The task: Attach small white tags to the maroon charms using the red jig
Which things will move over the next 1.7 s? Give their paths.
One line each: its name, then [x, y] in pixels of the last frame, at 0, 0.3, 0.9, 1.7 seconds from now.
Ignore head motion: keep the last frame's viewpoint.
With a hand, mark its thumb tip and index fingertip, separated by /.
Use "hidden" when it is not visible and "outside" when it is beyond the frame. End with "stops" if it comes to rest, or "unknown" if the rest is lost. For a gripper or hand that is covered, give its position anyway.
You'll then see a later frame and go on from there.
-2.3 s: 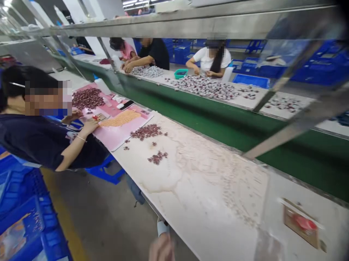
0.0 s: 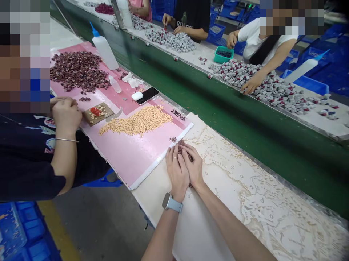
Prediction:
bunch of maroon charms: [182, 152] [182, 159] [304, 234] hidden
left hand: [182, 155]/[178, 145] [183, 155]/[180, 147] [259, 200]/[250, 184] unknown
right hand: [184, 150]/[179, 146] [184, 153]/[181, 147] [262, 196]/[249, 184] unknown

